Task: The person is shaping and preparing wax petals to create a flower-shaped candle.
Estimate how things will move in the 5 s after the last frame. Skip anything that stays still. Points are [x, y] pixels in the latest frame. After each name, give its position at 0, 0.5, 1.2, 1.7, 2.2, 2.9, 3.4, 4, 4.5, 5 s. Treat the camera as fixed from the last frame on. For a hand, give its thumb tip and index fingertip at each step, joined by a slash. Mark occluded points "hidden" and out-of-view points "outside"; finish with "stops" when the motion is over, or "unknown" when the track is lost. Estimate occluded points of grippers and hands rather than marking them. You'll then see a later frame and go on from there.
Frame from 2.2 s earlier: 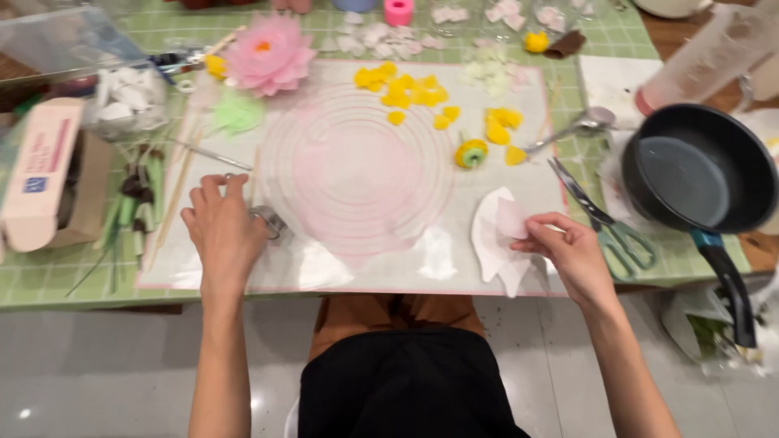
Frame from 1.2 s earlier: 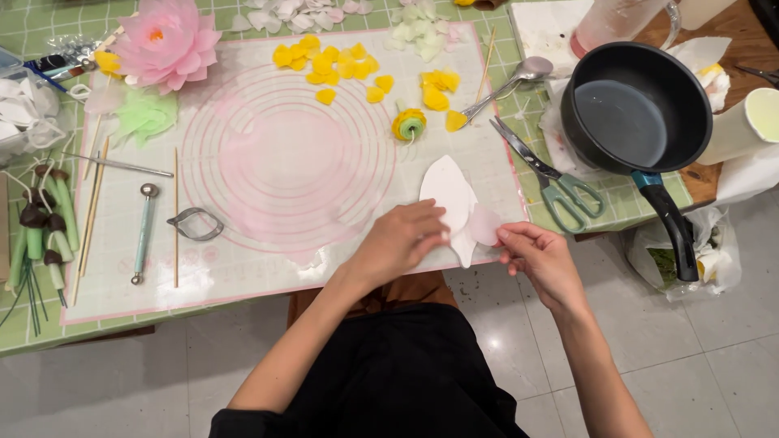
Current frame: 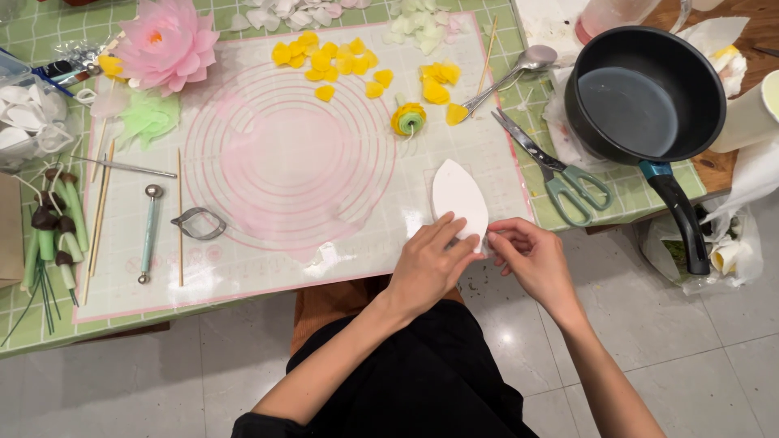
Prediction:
white leaf-shaped veiner mold, bottom half: hidden hidden hidden hidden [468, 243] [470, 238] [470, 234] [469, 228] stops
left hand: [475, 258]/[473, 238] [474, 273]/[473, 243] [465, 263]/[471, 250] [464, 257]/[468, 240] [455, 243]/[457, 238] [450, 233]/[457, 231] [458, 237]/[460, 224] [458, 242]/[459, 212] [442, 221]/[448, 215] [440, 221]/[451, 211]
right hand: [492, 238]/[489, 231] [490, 257]/[484, 234] [484, 266]/[482, 240] [483, 254]/[476, 237] [480, 243]/[477, 228] [481, 249]/[475, 217] [488, 230]/[475, 214] [493, 222]/[478, 211] [485, 219]/[472, 204] [490, 218]/[471, 204]

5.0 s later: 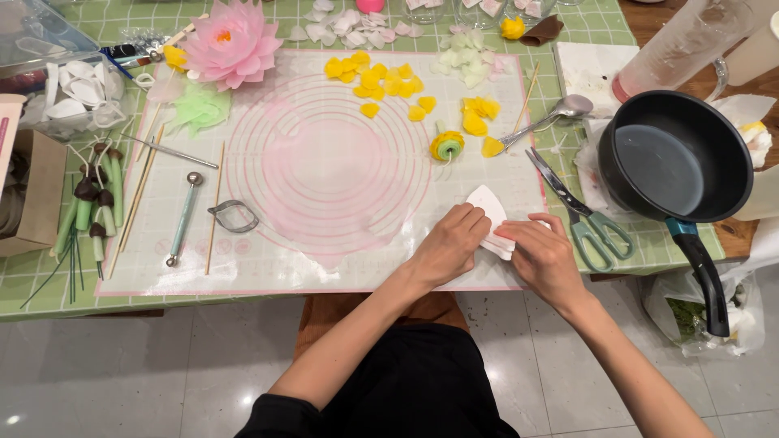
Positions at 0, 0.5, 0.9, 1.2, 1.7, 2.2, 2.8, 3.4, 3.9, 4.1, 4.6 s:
white leaf-shaped veiner mold, top half: [489, 215] [492, 213] [490, 207] [492, 207] [491, 206] [492, 205] [491, 210] [489, 219] [490, 218] [492, 221] [466, 209]
white leaf-shaped veiner mold, bottom half: [498, 249] [499, 247] [501, 240] [500, 240] [501, 243] [505, 236] [503, 243] [494, 247] [494, 262] [490, 267] [479, 265]
left hand: [467, 242]/[480, 234] [478, 250]/[491, 225] [473, 235]/[482, 225] [477, 236]/[485, 224] [473, 235]/[482, 228] [470, 229]/[478, 225] [473, 233]/[481, 230] [481, 245]/[484, 235] [494, 300]/[497, 256] [487, 258]/[491, 248] [450, 192]/[453, 201]
right hand: [517, 245]/[500, 229] [519, 240]/[503, 224] [511, 244]/[498, 220] [520, 237]/[500, 218] [522, 245]/[498, 219] [514, 236]/[499, 220] [512, 241]/[498, 223] [509, 249]/[495, 232] [509, 248]/[497, 233] [508, 260]/[499, 231] [482, 285]/[493, 251]

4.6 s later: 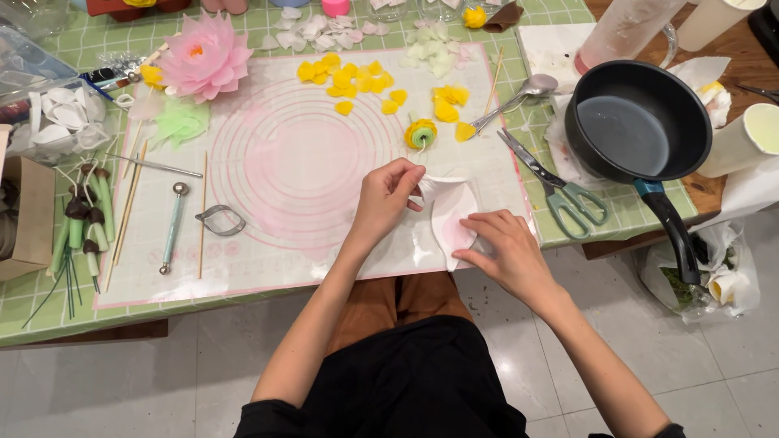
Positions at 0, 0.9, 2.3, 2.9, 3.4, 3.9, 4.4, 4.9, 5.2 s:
white leaf-shaped veiner mold, top half: [441, 189] [447, 205] [461, 201] stops
thin pink wax petal: [458, 232] [511, 200] [385, 210] [394, 204] [398, 201] [404, 200] [413, 196] [420, 197] [427, 204]
teal ball tool with steel ends: [173, 229] [173, 229] [176, 210] [355, 217] [362, 209] [368, 210] [366, 214] [376, 222] [387, 217]
left hand: [420, 171]/[425, 180] [441, 210]/[443, 203] [168, 214]/[159, 215] [357, 218]/[349, 215] [364, 209]/[356, 208] [371, 211]/[364, 211] [371, 213]/[361, 213] [381, 226]/[374, 226] [391, 215]/[385, 219]
right hand: [458, 257]/[466, 223] [526, 202]/[516, 198] [416, 154]/[351, 163] [426, 147]/[364, 157] [434, 144]/[371, 160] [444, 142]/[379, 163] [449, 143]/[393, 161] [449, 144]/[390, 159] [462, 157]/[411, 187]

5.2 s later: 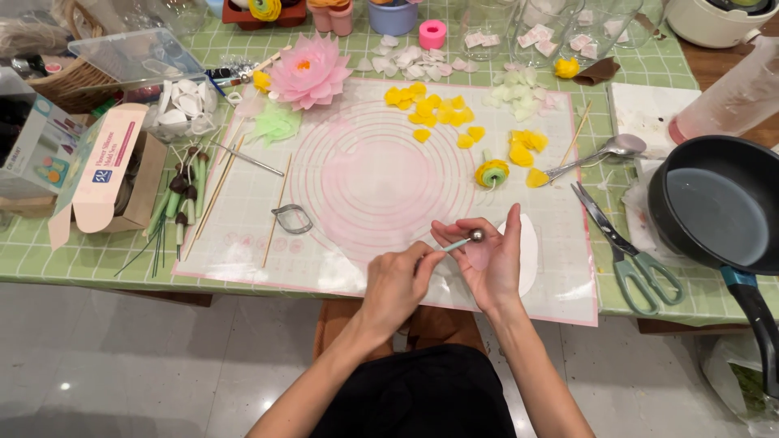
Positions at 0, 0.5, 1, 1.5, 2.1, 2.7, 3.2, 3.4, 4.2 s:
thin pink wax petal: [477, 249] [541, 247] [549, 240] [500, 239] [409, 253] [375, 247] [299, 228] [307, 224] [371, 231]
teal ball tool with steel ends: [435, 254] [479, 255] [489, 261] [446, 264] [379, 293] [230, 228] [214, 230] stops
left hand: [439, 254]/[432, 256] [491, 258]/[481, 253] [496, 266]/[492, 263] [451, 270]/[440, 274] [371, 302]/[374, 298] [229, 228]/[221, 231] [291, 212]/[285, 203] [299, 208]/[293, 208] [360, 220]/[370, 215]
right hand: [521, 210]/[463, 230] [585, 205]/[518, 213] [592, 202]/[533, 201] [548, 194]/[483, 194] [459, 197]/[387, 201] [418, 191]/[365, 185] [332, 172]/[282, 175] [324, 192]/[299, 190] [378, 231]/[369, 239]

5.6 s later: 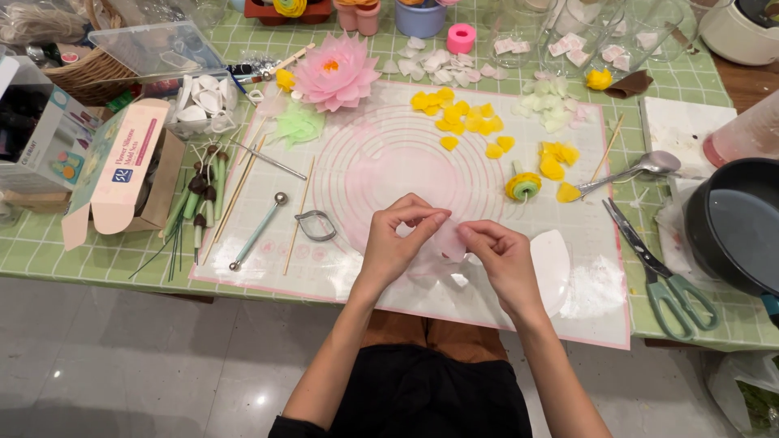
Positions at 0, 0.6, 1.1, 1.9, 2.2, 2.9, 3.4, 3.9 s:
thin pink wax petal: [449, 240] [454, 254] [455, 233] [361, 168] [333, 149] stops
metal petal-shaped cutter: [315, 225] [315, 225] [315, 225] [315, 225] [317, 231] [362, 181] stops
left hand: [440, 221]/[447, 215] [441, 240]/[445, 235] [447, 238]/[445, 234] [309, 173]/[296, 175] [330, 248]/[305, 217] [357, 199]/[369, 165] [365, 198]/[360, 162] [366, 201]/[359, 167]
right hand: [469, 232]/[458, 225] [465, 245]/[458, 239] [473, 232]/[471, 217] [590, 214]/[594, 193] [536, 212]/[536, 200] [407, 199]/[406, 184] [375, 193]/[371, 164] [374, 195]/[372, 171]

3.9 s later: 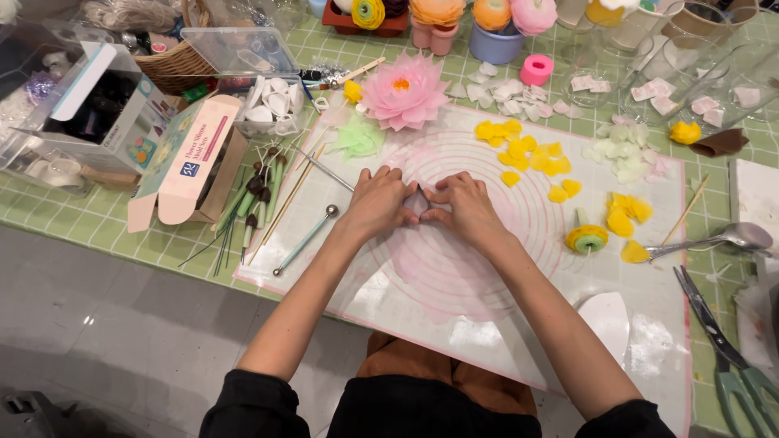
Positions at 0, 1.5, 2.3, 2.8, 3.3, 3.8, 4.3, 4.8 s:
white leaf-shaped veiner mold, top half: [605, 326] [605, 326] [605, 326] [605, 326] [605, 326] [605, 326] [614, 365] [622, 361]
metal petal-shaped cutter: [416, 201] [414, 203] [410, 209] [371, 191] [364, 208] stops
thin pink wax petal: hidden hidden [417, 210] [417, 210] [417, 210] [428, 215] [501, 277] [573, 333]
left hand: [416, 226]/[414, 190] [411, 232]/[418, 187] [412, 236]/[415, 190] [370, 185]/[373, 171] [414, 230]/[416, 217] [420, 219]/[418, 216] [485, 264]/[489, 265] [561, 333]/[563, 332]
right hand: [425, 221]/[427, 196] [438, 212]/[432, 195] [433, 209]/[425, 201] [431, 207]/[418, 191] [438, 217]/[423, 200] [471, 222]/[459, 206] [591, 423]/[592, 374] [614, 399]/[613, 379]

